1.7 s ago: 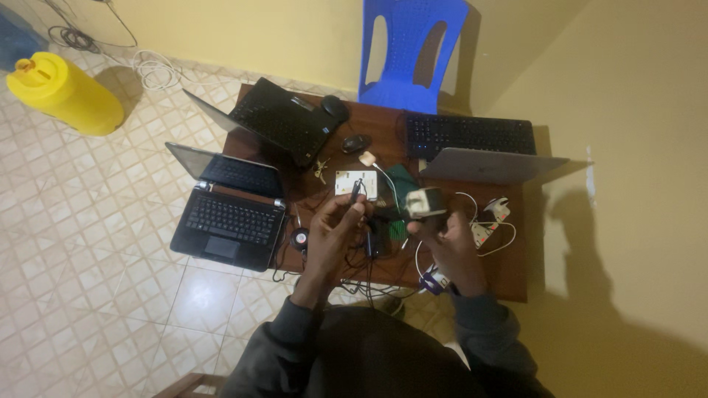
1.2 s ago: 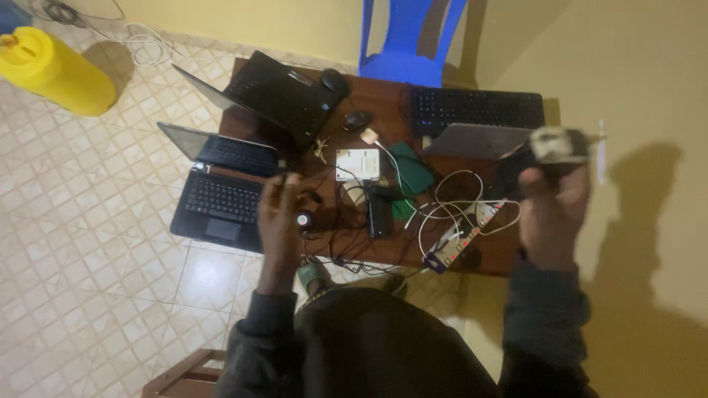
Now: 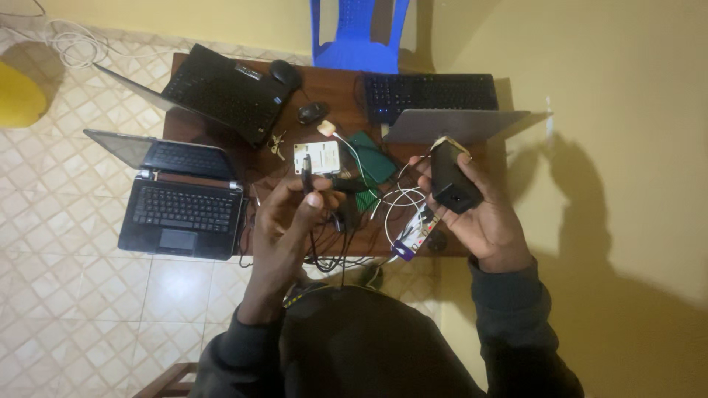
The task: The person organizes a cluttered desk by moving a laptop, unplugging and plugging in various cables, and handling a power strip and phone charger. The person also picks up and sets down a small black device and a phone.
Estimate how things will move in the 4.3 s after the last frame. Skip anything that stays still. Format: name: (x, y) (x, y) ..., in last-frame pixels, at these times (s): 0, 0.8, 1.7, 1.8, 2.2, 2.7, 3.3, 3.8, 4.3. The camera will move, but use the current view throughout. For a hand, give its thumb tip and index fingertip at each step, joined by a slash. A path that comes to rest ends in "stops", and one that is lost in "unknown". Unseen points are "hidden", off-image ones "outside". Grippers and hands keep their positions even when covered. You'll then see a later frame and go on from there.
black power adapter with taped end and cable: (452, 177) (536, 192) (625, 287) (616, 292) (503, 289) (405, 340) (394, 171) (392, 180) (390, 174)
left hand: (317, 196)/(328, 187) (289, 239)/(291, 235) (192, 315)/(220, 266) (138, 334)/(180, 292) (34, 384)/(80, 362) (141, 378)/(130, 346) outside (203, 253)/(211, 242) (331, 168)/(323, 170)
right hand: (466, 158)/(439, 149) (548, 179)/(533, 165) (660, 260)/(626, 249) (633, 251)/(606, 262) (520, 294)/(500, 269) (395, 348)/(381, 265) (382, 198)/(392, 153) (392, 189)/(388, 167) (369, 163)/(362, 157)

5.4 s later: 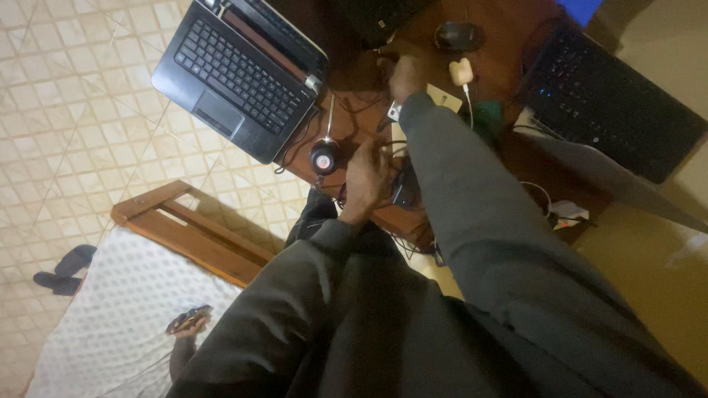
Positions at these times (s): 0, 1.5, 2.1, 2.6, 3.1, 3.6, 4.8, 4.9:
left hand: (386, 147)/(384, 144) (358, 35)/(328, 16) (368, 74)/(343, 56) (399, 201)/(395, 197) (391, 273)/(398, 253) (291, 332)/(301, 309) outside/(344, 383) outside/(360, 383)
right hand: (387, 63)/(389, 69) (379, 55)/(384, 52) (404, 132)/(397, 127) (403, 212)/(403, 197) (396, 285)/(392, 259) (298, 338)/(303, 309) outside/(346, 375) (370, 397)/(364, 370)

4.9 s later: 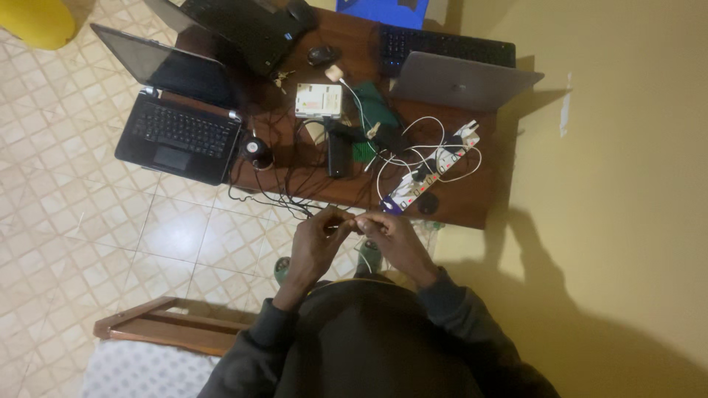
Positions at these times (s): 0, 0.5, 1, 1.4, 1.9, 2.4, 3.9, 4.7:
left hand: (351, 224)/(351, 220) (360, 206)/(352, 208) (332, 201)/(332, 203) (338, 212)/(336, 209) (348, 214)/(345, 209) (399, 220)/(395, 215) (407, 207)/(405, 205) (406, 202)/(403, 202)
right hand: (361, 222)/(353, 222) (395, 204)/(385, 203) (402, 200)/(393, 199) (373, 226)/(372, 217) (386, 225)/(384, 217) (434, 217)/(434, 212) (420, 160)/(418, 154) (443, 146)/(437, 138)

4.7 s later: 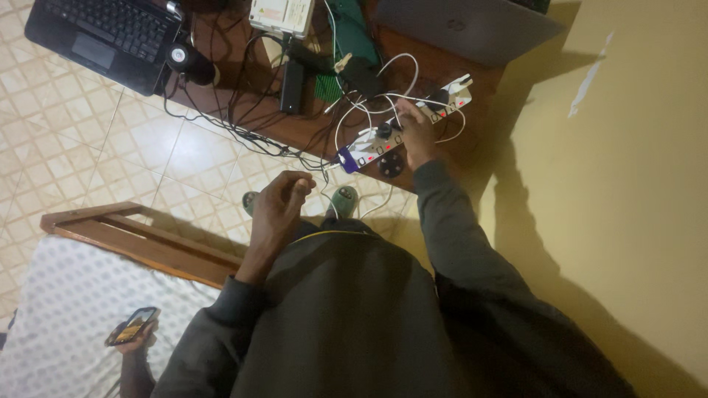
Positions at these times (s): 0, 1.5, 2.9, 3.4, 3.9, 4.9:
black power adapter with taped end and cable: (360, 75) (381, 83) (366, 84) stops
left hand: (303, 181)/(307, 179) (297, 167)/(301, 167) (187, 140)/(199, 139) outside/(1, 64) outside outside/(10, 91)
right hand: (402, 113)/(399, 101) (381, 109)/(381, 102) (230, 143)/(237, 137) (62, 61)/(66, 28) (73, 31)/outside (83, 41)/(74, 3)

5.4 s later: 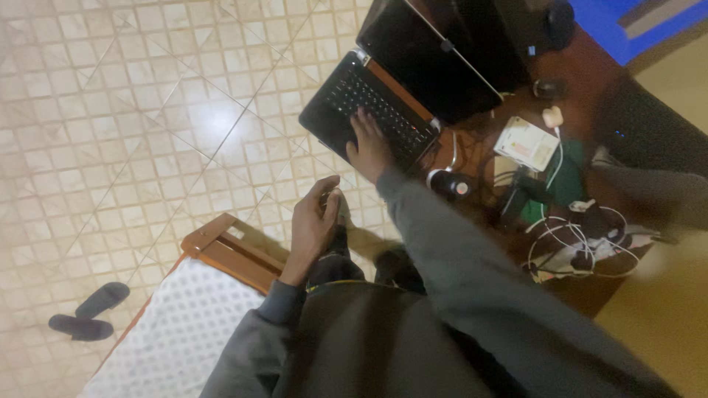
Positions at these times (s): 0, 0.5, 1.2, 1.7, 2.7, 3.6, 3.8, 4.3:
small black charger with cord: (533, 188) (533, 188) (533, 188) (533, 188) (533, 188) (541, 195) (529, 188) (590, 215)
flat white box: (527, 144) (527, 144) (527, 144) (527, 144) (527, 144) (527, 144) (527, 144) (575, 153)
left hand: (336, 192)/(336, 180) (396, 207)/(395, 194) (516, 280)/(511, 264) (473, 236)/(480, 229) (498, 224)/(497, 214) (478, 232)/(477, 232) (489, 237)/(483, 235) (535, 256)/(518, 244)
right hand: (349, 144)/(355, 117) (405, 244)/(406, 227) (521, 271)/(512, 253) (488, 246)/(482, 234) (544, 272)/(528, 260) (550, 209)/(555, 191) (530, 198)/(537, 178) (585, 228)/(584, 202)

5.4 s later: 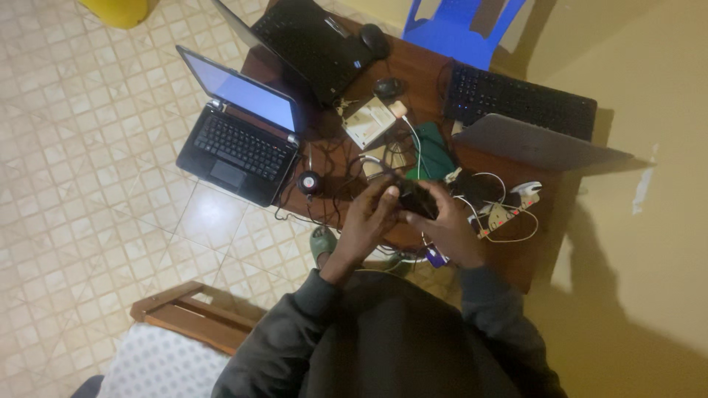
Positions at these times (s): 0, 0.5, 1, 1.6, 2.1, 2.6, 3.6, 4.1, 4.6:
small black charger with cord: (414, 199) (402, 204) (395, 203) (395, 210) (396, 211) (394, 215) (384, 217) (401, 221) (395, 199)
left hand: (393, 190)/(401, 177) (393, 195)/(389, 189) (384, 192)/(388, 189) (382, 197)/(387, 197) (383, 199)/(387, 196) (381, 202)/(385, 203) (373, 207)/(373, 205) (359, 206)/(367, 203) (406, 241)/(408, 238)
right hand: (403, 216)/(412, 187) (392, 215)/(407, 182) (385, 210)/(396, 187) (379, 216)/(390, 188) (381, 221)/(388, 195) (381, 223)/(386, 193) (372, 230)/(373, 205) (386, 234)/(389, 202) (380, 213)/(385, 186)

